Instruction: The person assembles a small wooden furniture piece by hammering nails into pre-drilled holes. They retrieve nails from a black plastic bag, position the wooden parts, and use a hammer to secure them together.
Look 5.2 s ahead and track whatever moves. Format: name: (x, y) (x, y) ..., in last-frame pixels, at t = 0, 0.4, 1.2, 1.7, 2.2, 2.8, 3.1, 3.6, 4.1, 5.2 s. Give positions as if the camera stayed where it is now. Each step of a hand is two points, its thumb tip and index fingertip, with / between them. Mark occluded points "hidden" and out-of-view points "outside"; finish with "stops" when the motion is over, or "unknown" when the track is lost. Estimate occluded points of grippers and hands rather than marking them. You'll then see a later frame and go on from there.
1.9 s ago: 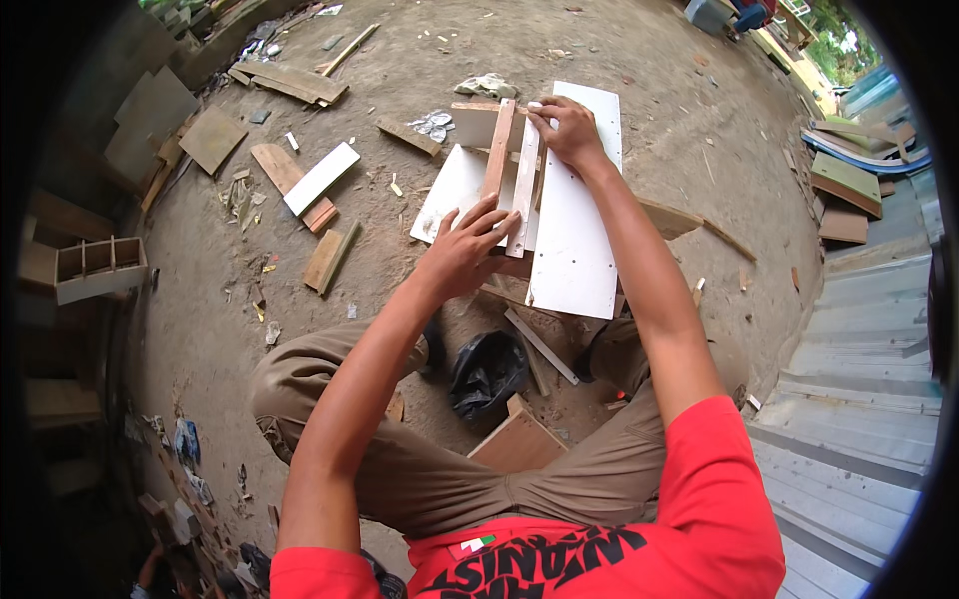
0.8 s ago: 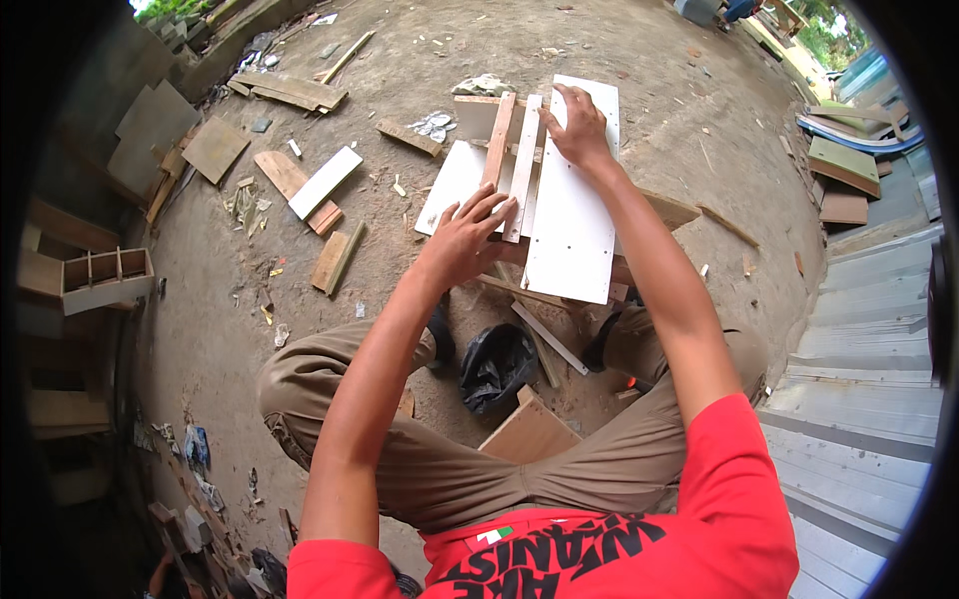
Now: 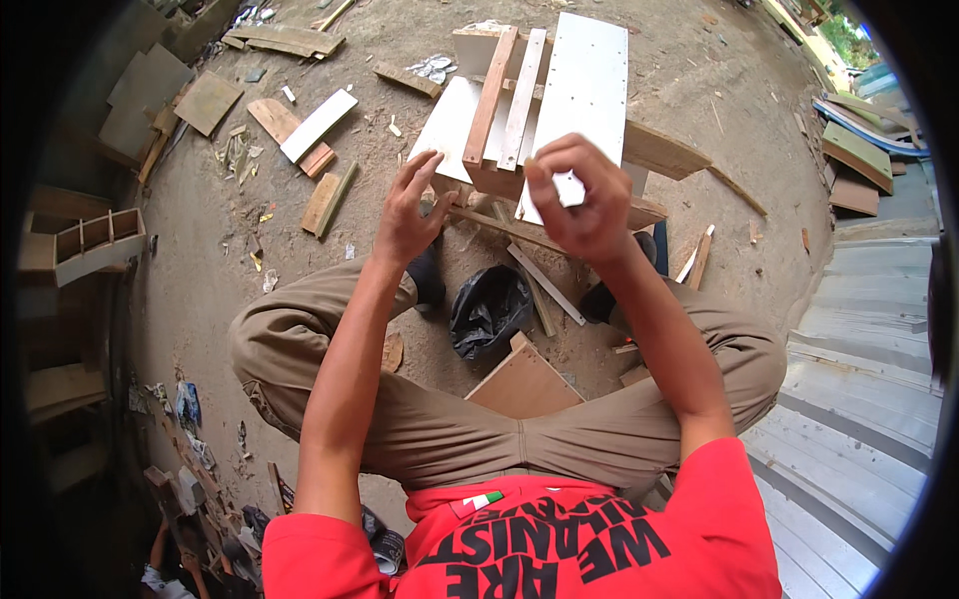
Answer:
small bunch of nails: hidden hidden hidden hidden hidden hidden (503, 280) (518, 263) (777, 255) (748, 249)
left hand: (457, 197)/(449, 159) (473, 299)/(473, 295) (489, 318)/(470, 298) (487, 317)/(472, 299) (484, 324)/(472, 300) (474, 295)/(469, 287) (495, 276)/(499, 276) (511, 247)/(516, 249) (772, 243)/(779, 239) (750, 257)/(745, 241)
right hand: (524, 170)/(538, 176) (507, 301)/(508, 297) (515, 324)/(513, 315) (512, 324)/(505, 314) (511, 318)/(510, 317) (504, 309)/(503, 304) (507, 274)/(510, 275) (526, 258)/(517, 264) (854, 316)/(840, 305) (630, 323)/(637, 315)

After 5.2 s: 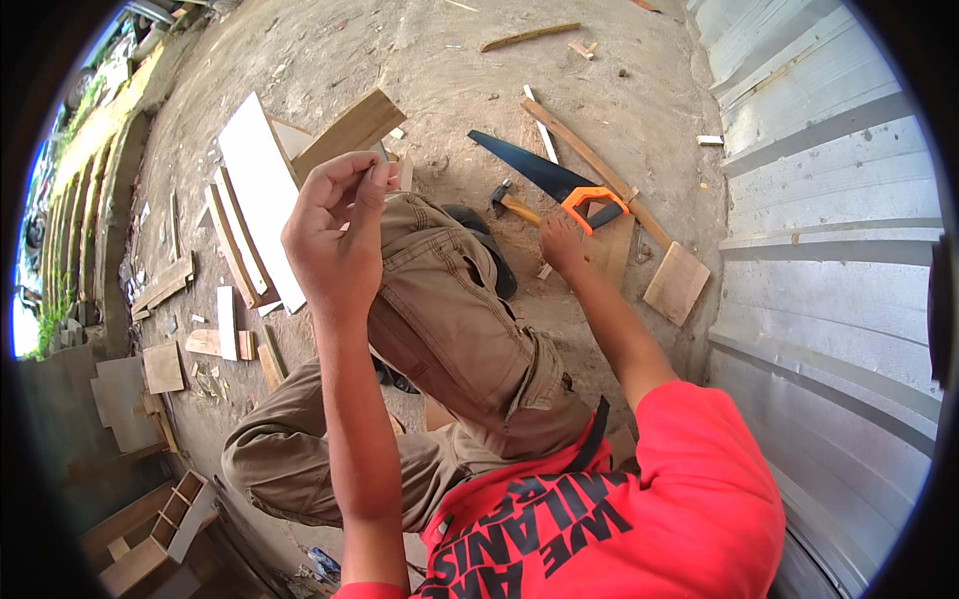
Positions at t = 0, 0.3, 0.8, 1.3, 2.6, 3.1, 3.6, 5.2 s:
claw hammer with wooden handle: (521, 210) (523, 209) (545, 165) (532, 191) (244, 176) (277, 187) (280, 187) (280, 258)
small bunch of nails: (375, 163) (359, 170) (327, 182) (342, 194) (220, 286) (266, 293) (269, 296) (276, 277)
left hand: (378, 169)/(370, 158) (361, 176)/(354, 165) (320, 189)/(320, 177) (332, 199)/(331, 190) (220, 276)/(220, 271) (272, 279)/(270, 274) (273, 281)/(270, 279) (281, 277)/(274, 276)
right hand: (542, 238)/(542, 226) (549, 233)/(552, 223) (509, 152)/(518, 171) (517, 205)/(525, 219) (257, 226)/(279, 184) (296, 225)/(312, 195) (296, 225)/(311, 195) (287, 270)/(303, 253)

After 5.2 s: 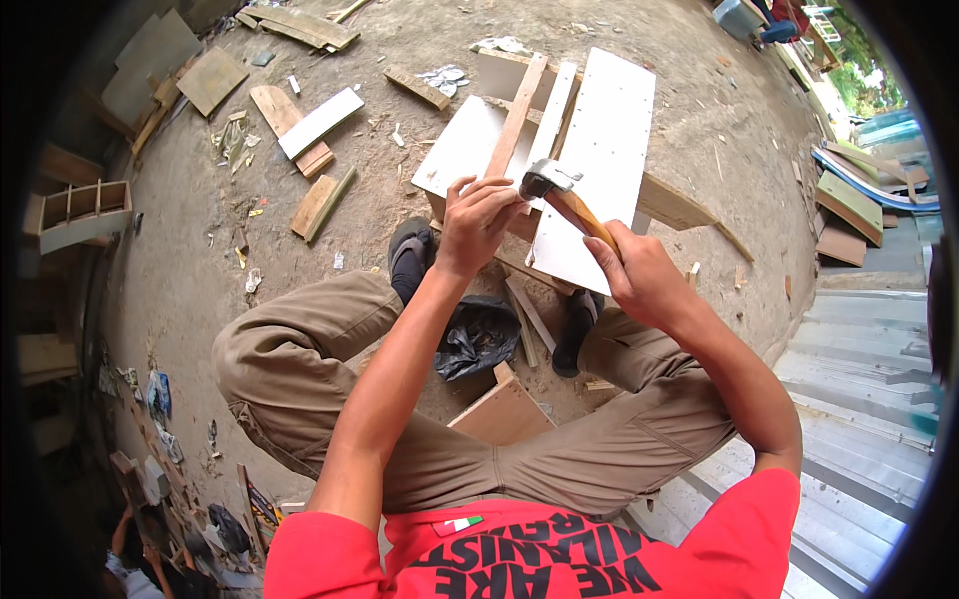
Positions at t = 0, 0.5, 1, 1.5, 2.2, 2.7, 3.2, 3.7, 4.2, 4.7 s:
claw hammer with wooden handle: (584, 220) (602, 194) (596, 205) (592, 205) (592, 206) (592, 207) (592, 208) (586, 218) (584, 215) (574, 226)
left hand: (524, 206)/(521, 197) (526, 222)/(520, 192) (534, 219)/(529, 179) (534, 216)/(528, 180) (532, 214)/(522, 172) (532, 213)/(523, 177) stops
right hand: (592, 244)/(601, 244) (603, 212)/(608, 226) (597, 228)/(602, 234) (594, 226)/(600, 236) unknown

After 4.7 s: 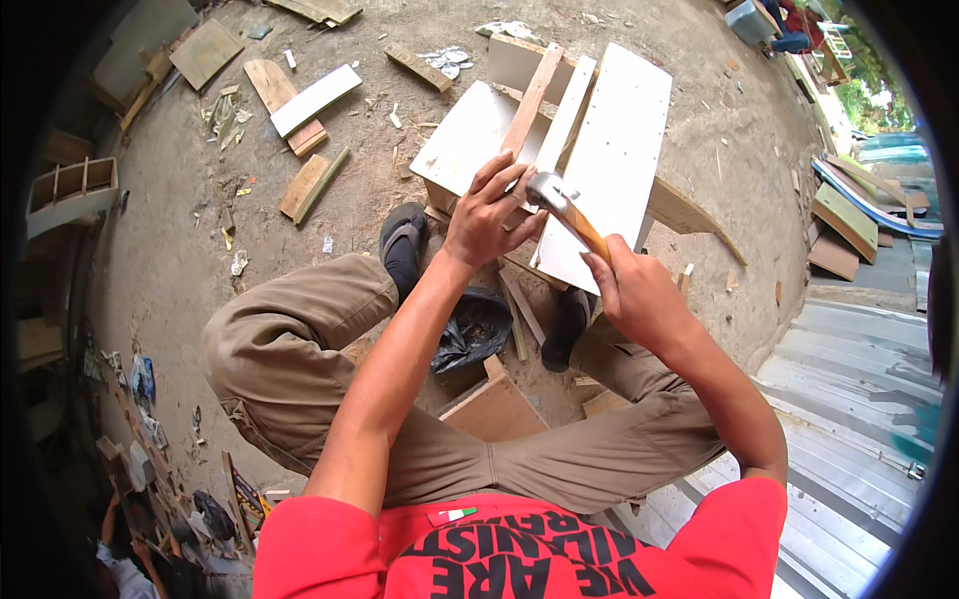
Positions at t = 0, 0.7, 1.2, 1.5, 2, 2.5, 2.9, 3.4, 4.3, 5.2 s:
claw hammer with wooden handle: (581, 229) (594, 197) (590, 199) (590, 201) (590, 201) (584, 199) (583, 201) (583, 200) (622, 192) (621, 190)
left hand: (540, 214)/(532, 178) (538, 217)/(538, 183) (527, 218)/(533, 191) (526, 215)/(532, 196) (525, 217)/(531, 199) (529, 215)/(534, 195) (530, 215)/(531, 203) (528, 214)/(534, 199) (520, 209)/(518, 176) (524, 214)/(514, 182)
right hand: (592, 261)/(605, 259) (599, 216)/(608, 235) (595, 221)/(603, 237) (596, 223)/(604, 239) (593, 223)/(605, 243) (588, 221)/(600, 237) (586, 224)/(598, 241) (585, 223)/(597, 242) (617, 204)/(615, 225) (619, 203)/(613, 224)

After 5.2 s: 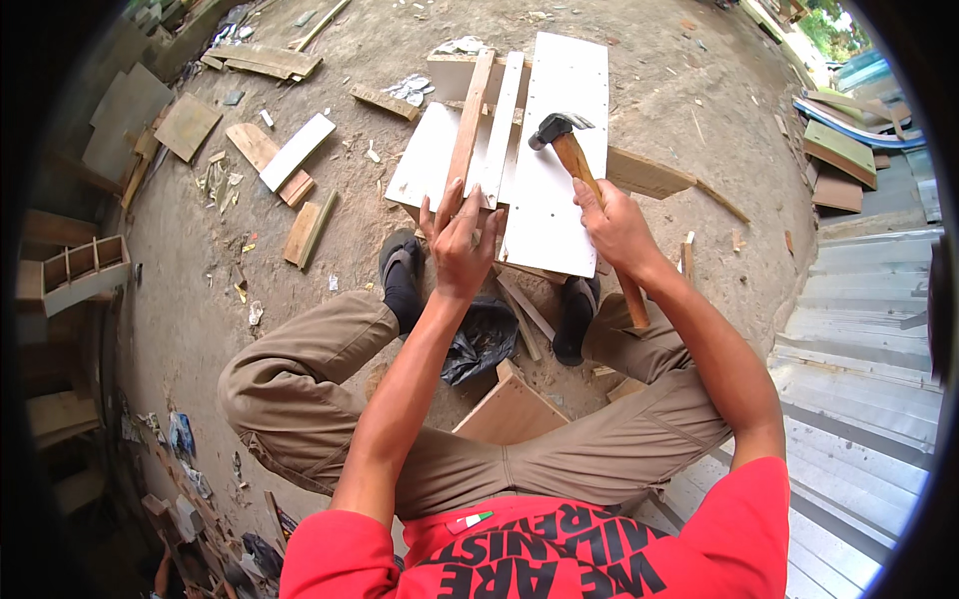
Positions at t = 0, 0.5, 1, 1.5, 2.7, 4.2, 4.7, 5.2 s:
claw hammer with wooden handle: (580, 171) (581, 171) (579, 173) (582, 166) (544, 193) (557, 195) (552, 208) (550, 217)
left hand: (496, 216)/(478, 188) (496, 217)/(479, 189) (505, 217)/(483, 191) (499, 210)/(478, 160) (499, 220)/(499, 181) (498, 218)/(500, 167) (515, 139)/(495, 155) (514, 142)/(502, 155)
right hand: (579, 183)/(584, 206) (577, 183)/(585, 205) (576, 192)/(585, 202) (582, 192)/(587, 196) (553, 227)/(562, 219) (572, 230)/(584, 229) (570, 241)/(572, 232) (564, 248)/(569, 237)

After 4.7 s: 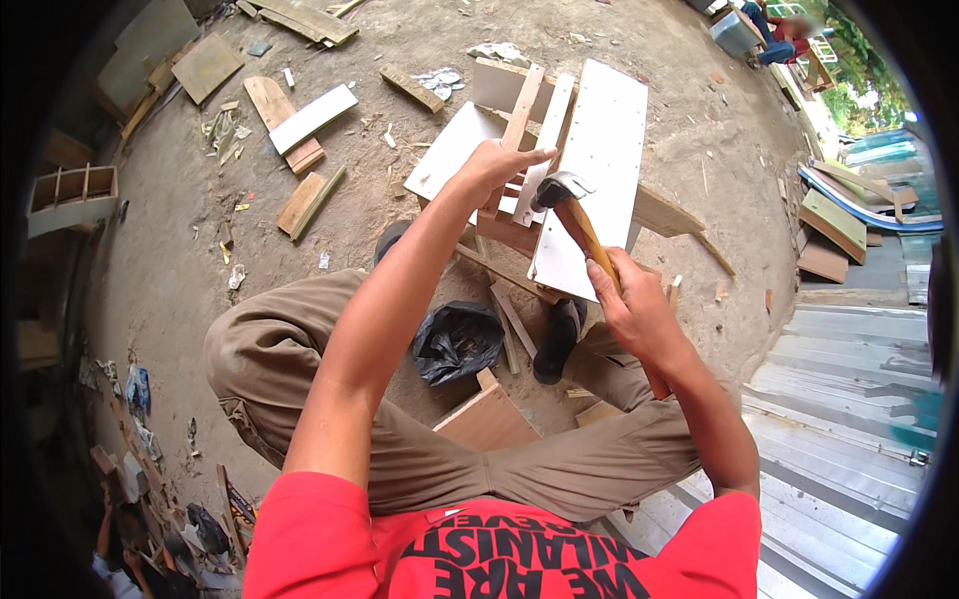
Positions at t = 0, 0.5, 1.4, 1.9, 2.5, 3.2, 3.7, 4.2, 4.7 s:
claw hammer with wooden handle: (583, 234) (578, 241) (582, 238) (580, 240) (588, 208) (593, 231) (594, 244) (601, 247) (589, 249)
right hand: (595, 268)/(595, 260) (587, 273)/(590, 264) (592, 273)/(595, 264) (594, 279)/(595, 265) (599, 253)/(605, 241) (597, 275)/(607, 269) (590, 286)/(600, 278) (586, 283)/(601, 278) (593, 282)/(602, 286)

